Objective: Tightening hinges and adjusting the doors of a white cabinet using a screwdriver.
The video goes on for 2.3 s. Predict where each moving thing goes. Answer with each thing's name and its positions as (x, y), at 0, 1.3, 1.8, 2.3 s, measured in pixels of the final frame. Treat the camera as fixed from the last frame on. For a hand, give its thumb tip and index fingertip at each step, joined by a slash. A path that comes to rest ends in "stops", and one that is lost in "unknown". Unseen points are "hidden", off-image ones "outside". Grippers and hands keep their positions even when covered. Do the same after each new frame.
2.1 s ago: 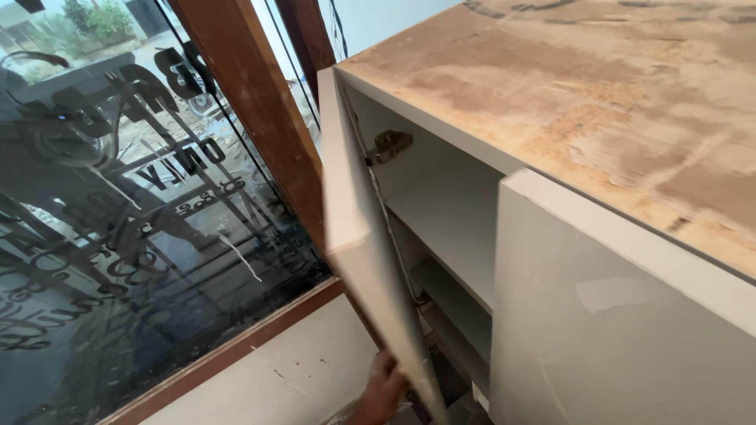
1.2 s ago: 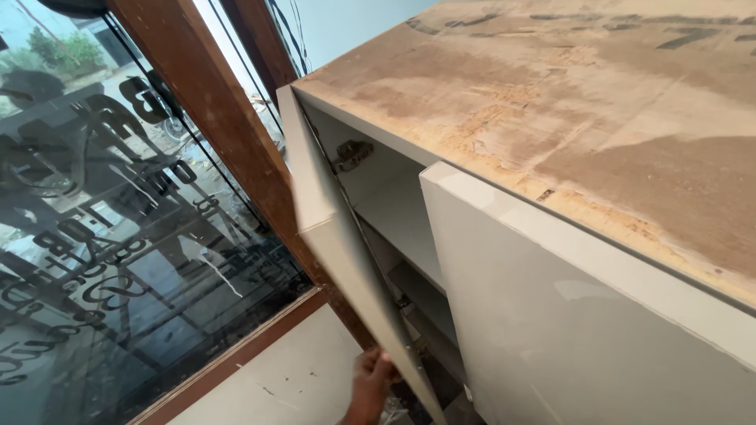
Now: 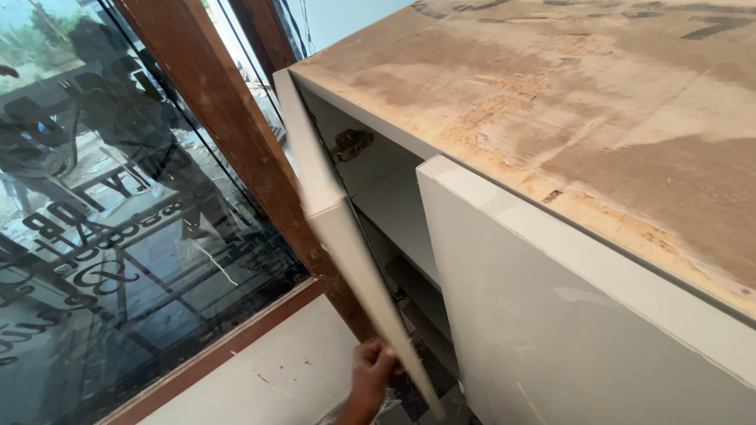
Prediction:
white cabinet door with metal handle: (352, 250) (438, 201) (422, 198) (402, 195)
left hand: (391, 344)/(401, 354) (432, 335)/(432, 344) unknown
right hand: (405, 358)/(405, 359) (447, 349)/(438, 359) unknown

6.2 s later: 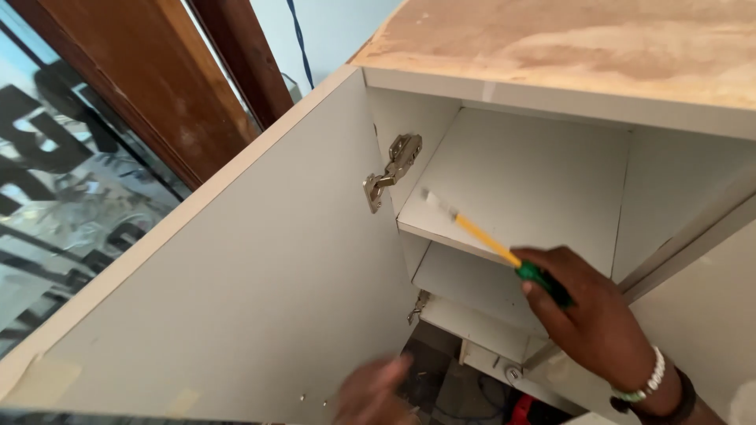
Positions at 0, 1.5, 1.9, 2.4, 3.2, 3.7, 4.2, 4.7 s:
white cabinet door with metal handle: (242, 283) (271, 250) stops
green and yellow screwdriver: (502, 251) (503, 195) (503, 200) (504, 197) (492, 258) (569, 390) (532, 368) (512, 307)
left hand: outside/(372, 392) (451, 168)/(459, 162) (455, 170)/(459, 164) (452, 172)/(459, 168) (445, 200)/(468, 200) (527, 345)/(543, 341) (513, 369)/(522, 358) (480, 346)/(471, 326)
right hand: (522, 285)/(516, 251) (525, 211)/(521, 187) (522, 217)/(522, 194) (525, 214)/(523, 189) (499, 285)/(505, 277) (565, 413)/(571, 381) (565, 398)/(564, 366) (547, 323)/(534, 317)

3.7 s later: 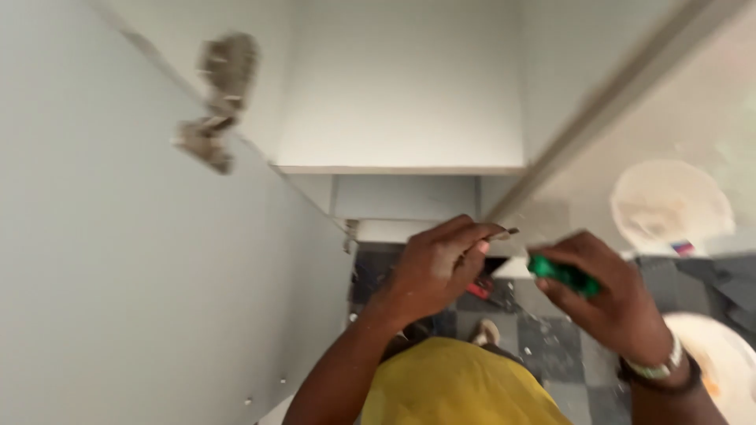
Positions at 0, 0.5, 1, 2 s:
green and yellow screwdriver: (537, 264) (496, 260) (457, 203) (361, 88)
left hand: (483, 240)/(498, 227) (477, 270)/(482, 254) (434, 267)/(415, 252) (270, 74)/(298, 58)
right hand: (540, 285)/(537, 252) (536, 274)/(526, 243) (497, 205)/(483, 203) (523, 10)/(473, 16)

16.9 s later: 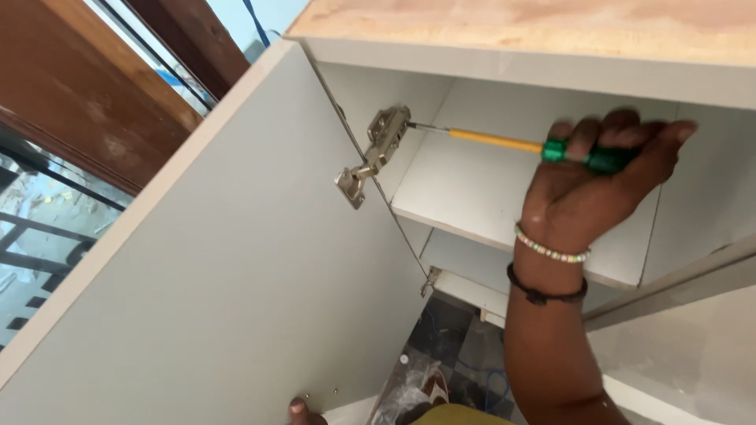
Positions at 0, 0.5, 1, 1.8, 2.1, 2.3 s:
white cabinet door with metal handle: hidden hidden (417, 245) (416, 182) (418, 194) (431, 177)
green and yellow screwdriver: (532, 146) (482, 211) outside outside outside outside
right hand: (679, 148)/(628, 150) (580, 229)/(528, 228) outside unknown

